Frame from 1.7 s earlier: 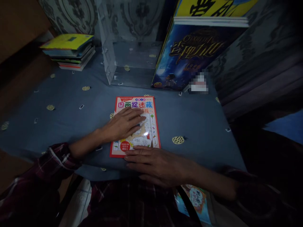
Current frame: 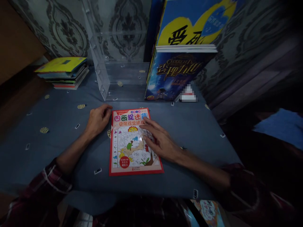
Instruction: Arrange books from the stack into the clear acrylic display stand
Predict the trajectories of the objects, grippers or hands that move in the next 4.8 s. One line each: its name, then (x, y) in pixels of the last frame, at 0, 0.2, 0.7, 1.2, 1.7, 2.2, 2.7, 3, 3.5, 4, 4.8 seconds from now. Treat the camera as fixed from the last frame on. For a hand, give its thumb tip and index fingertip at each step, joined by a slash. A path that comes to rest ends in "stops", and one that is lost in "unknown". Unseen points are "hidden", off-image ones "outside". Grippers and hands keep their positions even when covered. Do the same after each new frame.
red-bordered picture book: (134, 140) (132, 137) (133, 137) (132, 136) (132, 135) (124, 140) (120, 143) (120, 144) (120, 144) (120, 145) (112, 131)
left hand: (109, 110)/(113, 109) (111, 111)/(114, 111) (114, 112)/(115, 112) (114, 114)/(115, 112) (114, 115)/(116, 113) (114, 114)/(117, 110) (146, 140)/(137, 130) (144, 138)/(138, 134) (139, 133)/(136, 135) (143, 137)/(137, 137) (136, 135)/(132, 132)
right hand: (144, 136)/(138, 127) (144, 134)/(138, 125) (147, 113)/(141, 109) (150, 113)/(142, 107) (151, 113)/(143, 107) (150, 111)/(144, 108) (150, 110)/(144, 110) (151, 110)/(145, 111) (152, 108)/(147, 110) (153, 108)/(147, 110) (147, 121)/(140, 121)

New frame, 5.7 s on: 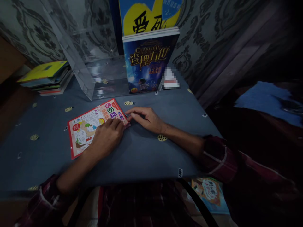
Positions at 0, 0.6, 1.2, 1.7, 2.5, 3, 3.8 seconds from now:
red-bordered picture book: (98, 127) (96, 127) (99, 126) (104, 131) (110, 123) (107, 120) (110, 119)
left hand: (121, 128)/(121, 128) (122, 128)/(123, 127) (98, 120)/(98, 114) (95, 124)/(91, 123) (97, 120)/(94, 122) (125, 144)/(122, 135) (121, 141)/(127, 137)
right hand: (130, 114)/(123, 117) (128, 128)/(122, 127) (127, 127)/(123, 129) (131, 110)/(126, 113) (125, 101)/(120, 102) (125, 116)/(120, 118) (128, 128)/(121, 130)

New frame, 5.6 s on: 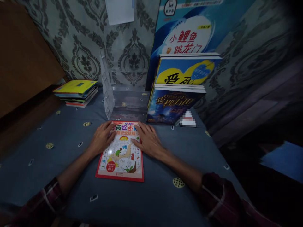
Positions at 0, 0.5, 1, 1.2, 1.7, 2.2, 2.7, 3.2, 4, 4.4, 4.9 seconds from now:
right hand: (132, 139)/(134, 126) (130, 141)/(133, 127) (130, 141)/(132, 127) (130, 141)/(133, 127) (130, 140)/(134, 127) (131, 143)/(135, 128) (130, 157)/(133, 138) (129, 159)/(133, 139) stops

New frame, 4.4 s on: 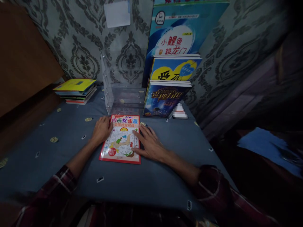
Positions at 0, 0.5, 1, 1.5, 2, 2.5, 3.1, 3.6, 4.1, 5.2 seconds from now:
red-bordered picture book: (123, 138) (122, 139) (123, 138) (122, 138) (122, 138) (122, 136) (122, 135) (123, 135) (122, 133) (119, 118)
left hand: (112, 122)/(113, 119) (112, 122)/(112, 119) (111, 123)/(113, 118) (107, 123)/(109, 116) (108, 122)/(107, 117) (111, 124)/(112, 122) (112, 123)/(113, 120) (111, 121)/(112, 118) (108, 117)/(110, 118) (106, 121)/(109, 108)
right hand: (131, 150)/(132, 131) (131, 149)/(132, 131) (131, 149)/(132, 131) (131, 149)/(132, 131) (131, 148)/(132, 131) (131, 149)/(132, 131) (133, 143)/(133, 128) (137, 135)/(133, 131) (138, 131)/(133, 129) (133, 123)/(129, 117)

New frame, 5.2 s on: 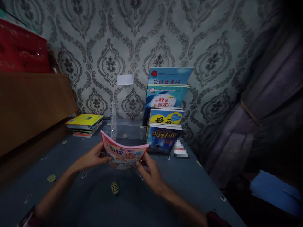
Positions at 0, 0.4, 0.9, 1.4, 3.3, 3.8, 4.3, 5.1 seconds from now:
red-bordered picture book: (124, 155) (124, 154) (124, 144) (124, 133) (125, 81) (128, 86) (129, 91) (130, 91)
left hand: (112, 159)/(115, 145) (113, 156)/(114, 145) (116, 147)/(114, 137) (116, 136)/(113, 127) unknown
right hand: (136, 161)/(132, 155) (135, 159)/(132, 151) (135, 149)/(133, 143) (136, 137)/(134, 134) (140, 81)/(137, 75) (136, 72)/(138, 60) (140, 77)/(139, 70) (140, 80)/(138, 75)

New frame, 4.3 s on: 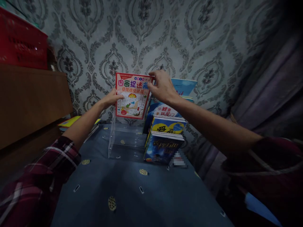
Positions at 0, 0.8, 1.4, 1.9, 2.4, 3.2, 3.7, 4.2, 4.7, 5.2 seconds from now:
thin yellow book: (73, 122) (73, 122) (73, 122) (73, 122) (73, 122) (73, 122) (82, 122) (83, 122) stops
left hand: (124, 99)/(124, 93) (125, 91)/(123, 94) unknown
right hand: (146, 84)/(145, 77) (146, 87)/(143, 82) (144, 116)/(137, 114) (139, 154)/(134, 153) (139, 168)/(134, 167) (134, 186)/(128, 183) stops

